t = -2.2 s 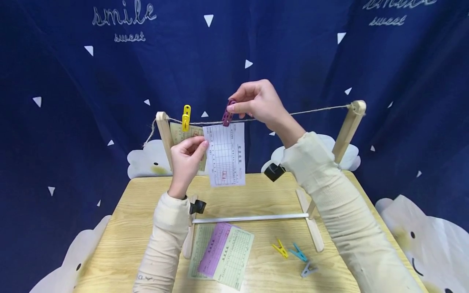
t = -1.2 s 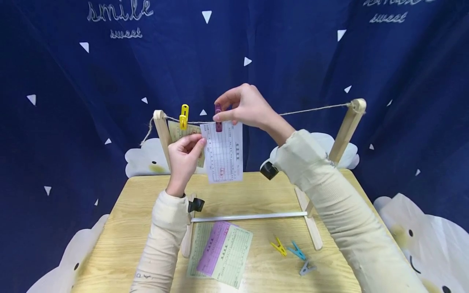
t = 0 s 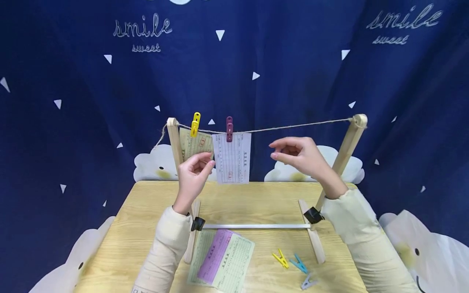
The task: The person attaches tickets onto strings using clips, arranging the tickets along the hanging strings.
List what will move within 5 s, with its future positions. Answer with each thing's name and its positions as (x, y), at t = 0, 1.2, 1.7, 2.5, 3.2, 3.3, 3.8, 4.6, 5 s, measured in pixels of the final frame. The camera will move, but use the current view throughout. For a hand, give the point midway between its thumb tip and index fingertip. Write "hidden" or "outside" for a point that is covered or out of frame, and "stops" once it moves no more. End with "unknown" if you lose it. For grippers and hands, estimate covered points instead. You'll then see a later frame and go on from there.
gray clothespin: (309, 282) (309, 282) (309, 282) (309, 282) (309, 282) (309, 282) (306, 279) (305, 276) (306, 269)
left hand: (214, 159) (225, 230) (231, 236) (235, 238) (237, 243) (237, 244) (237, 245) (235, 244) (236, 240)
right hand: (273, 152) (301, 219) (306, 233) (303, 252) (305, 263) (306, 264) (305, 267) (309, 267) (312, 260)

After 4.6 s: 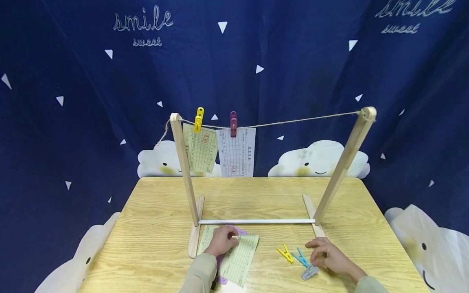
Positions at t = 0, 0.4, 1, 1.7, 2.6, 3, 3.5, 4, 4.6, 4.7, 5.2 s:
light green paper ticket: (239, 259) (238, 257) (235, 250) (238, 238) (246, 220) (252, 214) (256, 205) (261, 196) (263, 187) (263, 185) (267, 171)
gray clothespin: (310, 272) (311, 264) (313, 248) (313, 235) (313, 213) (310, 205) (307, 194) (307, 184) (306, 168) (306, 165) (306, 150)
left hand: (240, 239) (240, 236) (237, 228) (236, 218) (243, 204) (246, 201) (248, 195) (251, 186) (253, 178) (253, 176) (257, 163)
right hand: (314, 262) (316, 255) (320, 245) (318, 231) (318, 209) (316, 201) (313, 191) (313, 181) (313, 166) (312, 163) (314, 147)

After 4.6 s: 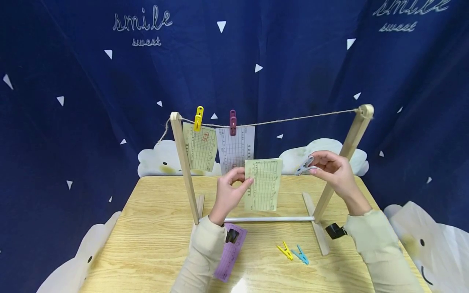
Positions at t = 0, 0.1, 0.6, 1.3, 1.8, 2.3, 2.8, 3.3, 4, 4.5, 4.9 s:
light green paper ticket: (262, 185) (263, 182) (266, 169) (267, 164) (267, 161) (265, 160) (264, 157) stops
gray clothespin: (305, 166) (305, 163) (304, 148) (301, 125) (288, 111) (278, 105) (271, 103) (267, 109) (261, 118) stops
left hand: (253, 176) (253, 174) (256, 161) (256, 153) (257, 151) (255, 149) stops
right hand: (311, 164) (311, 161) (312, 145) (309, 119) (296, 107) (284, 100) (276, 97) (272, 101) (263, 111) stops

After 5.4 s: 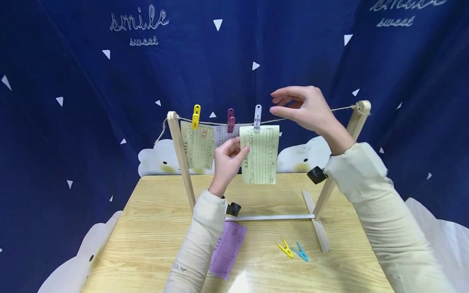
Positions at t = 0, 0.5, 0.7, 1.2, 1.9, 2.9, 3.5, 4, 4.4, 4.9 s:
left hand: (248, 144) (249, 148) (247, 151) (235, 177) (218, 210) (225, 229) (227, 233) (229, 236) (226, 238) (224, 240)
right hand: (273, 103) (290, 120) (297, 130) (308, 161) (310, 195) (296, 240) (290, 248) (294, 246) (288, 247) (279, 249)

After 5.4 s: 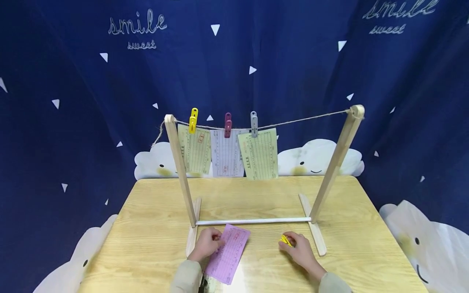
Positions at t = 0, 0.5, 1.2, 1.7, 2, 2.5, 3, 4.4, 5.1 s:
purple paper ticket: (228, 254) (228, 248) (242, 232) (249, 222) (258, 217) (270, 206) (276, 188) (286, 160) (287, 155)
yellow clothespin: (287, 241) (293, 232) (303, 216) (305, 203) (306, 195) (311, 180) (318, 158) (304, 115) (293, 113)
left hand: (225, 242) (226, 237) (237, 229) (244, 218) (249, 212) (259, 199) (265, 181) (276, 154) (275, 150)
right hand: (283, 239) (292, 227) (303, 210) (306, 196) (307, 190) (313, 175) (322, 154) (309, 111) (297, 104)

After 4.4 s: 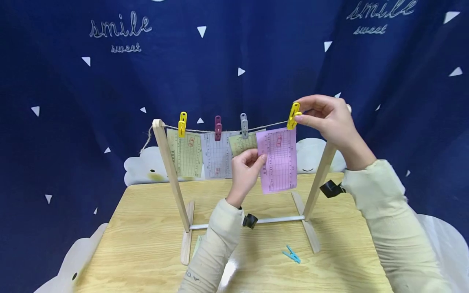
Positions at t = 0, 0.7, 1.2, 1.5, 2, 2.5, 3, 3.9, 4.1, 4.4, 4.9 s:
purple paper ticket: (278, 160) (278, 155) (276, 155) (277, 155) (276, 155) (277, 154) stops
yellow clothespin: (293, 116) (282, 114) (280, 121) stops
left hand: (267, 155) (267, 151) (265, 150) (266, 149) (266, 149) (264, 151) (257, 159) (229, 186) (221, 191) (216, 199) (211, 213)
right hand: (298, 112) (286, 106) (282, 112) (284, 113) (287, 113) (303, 125) (314, 143) (313, 173) (311, 180) (308, 190) (305, 205)

